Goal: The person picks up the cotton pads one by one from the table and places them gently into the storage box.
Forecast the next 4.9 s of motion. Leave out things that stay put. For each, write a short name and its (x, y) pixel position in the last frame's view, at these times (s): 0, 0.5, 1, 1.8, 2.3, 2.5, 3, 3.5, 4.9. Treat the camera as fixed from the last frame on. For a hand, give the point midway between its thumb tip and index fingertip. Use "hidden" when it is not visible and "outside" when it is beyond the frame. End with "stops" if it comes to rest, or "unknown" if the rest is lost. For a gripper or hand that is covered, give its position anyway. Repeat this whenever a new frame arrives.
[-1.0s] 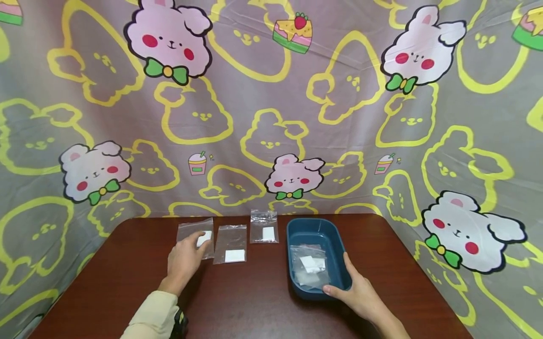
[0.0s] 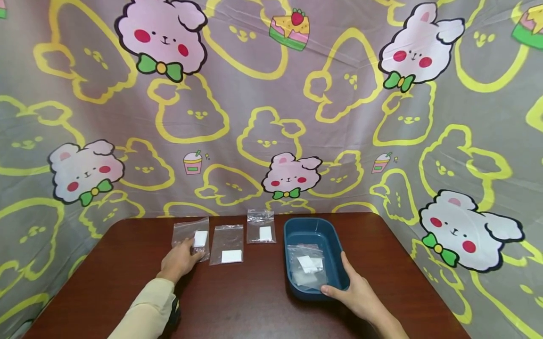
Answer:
clear zip bag with white cotton pad: (192, 236) (191, 236) (192, 237) (191, 238) (192, 231) (192, 231) (180, 229) (180, 232) (238, 233)
left hand: (198, 247) (197, 248) (193, 249) (190, 249) (185, 240) (183, 238) (170, 237) (168, 243) (228, 244)

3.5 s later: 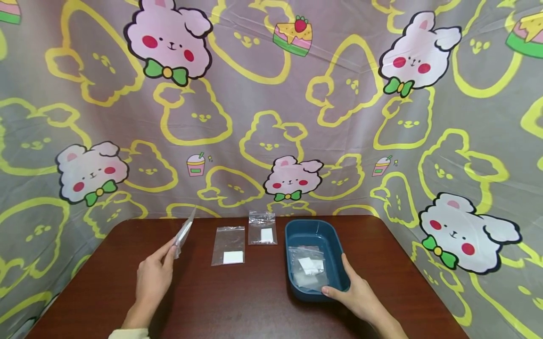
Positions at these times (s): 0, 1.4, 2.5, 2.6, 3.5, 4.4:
clear zip bag with white cotton pad: (184, 232) (241, 233) (303, 238) (304, 238) (322, 250) (311, 267)
left hand: (172, 243) (230, 244) (291, 248) (292, 248) (314, 254) (302, 255)

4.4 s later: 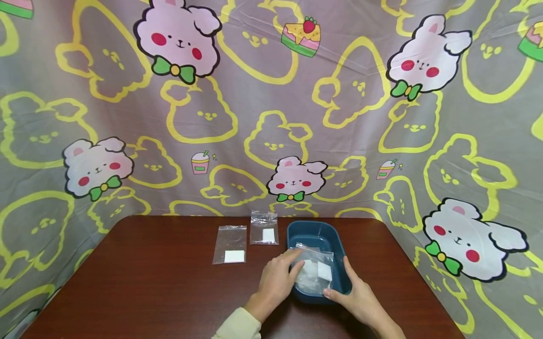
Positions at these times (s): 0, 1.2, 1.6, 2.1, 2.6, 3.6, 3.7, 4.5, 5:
left hand: (304, 256) (243, 245) (240, 243) (240, 248) (237, 251) (235, 250) (235, 250) (232, 247) (233, 244)

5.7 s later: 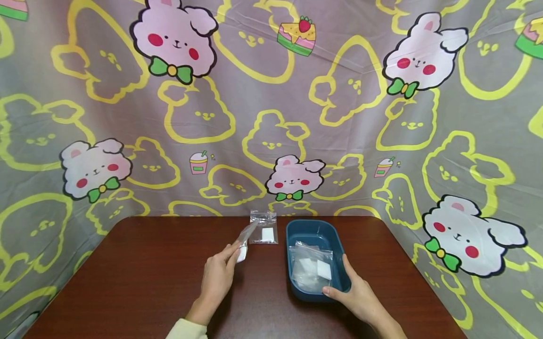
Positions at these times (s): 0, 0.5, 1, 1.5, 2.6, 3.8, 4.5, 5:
clear zip bag with white cotton pad: (245, 239) (259, 243) (278, 243) (301, 245) (316, 260) (311, 260) stops
left hand: (239, 247) (253, 251) (272, 253) (295, 253) (316, 254) (288, 246) (265, 240) (265, 233)

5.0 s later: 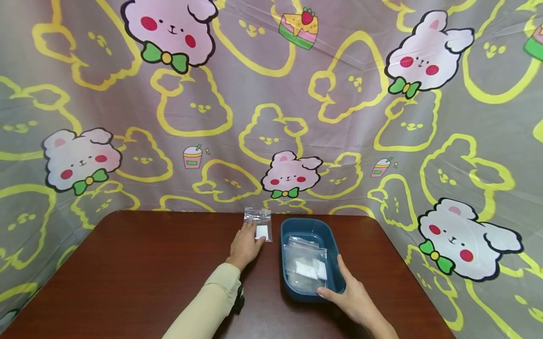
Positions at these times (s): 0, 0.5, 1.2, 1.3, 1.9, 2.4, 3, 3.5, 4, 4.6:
small clear zip bag with white cotton pad: (258, 225) (258, 224) (258, 224) (258, 223) (258, 224) (256, 221) (254, 220) (260, 220) (275, 226) (298, 231)
left hand: (259, 231) (259, 233) (257, 234) (257, 234) (256, 233) (254, 229) (250, 231) (255, 232) (270, 239) (293, 246)

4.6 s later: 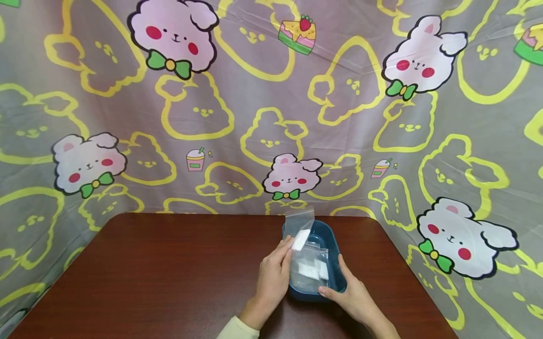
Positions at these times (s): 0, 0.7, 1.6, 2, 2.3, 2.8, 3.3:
small clear zip bag with white cotton pad: (299, 231) (314, 235) (309, 260) (307, 264) stops
left hand: (293, 245) (309, 247) (309, 263) (311, 265) (311, 266) (284, 264) (225, 258)

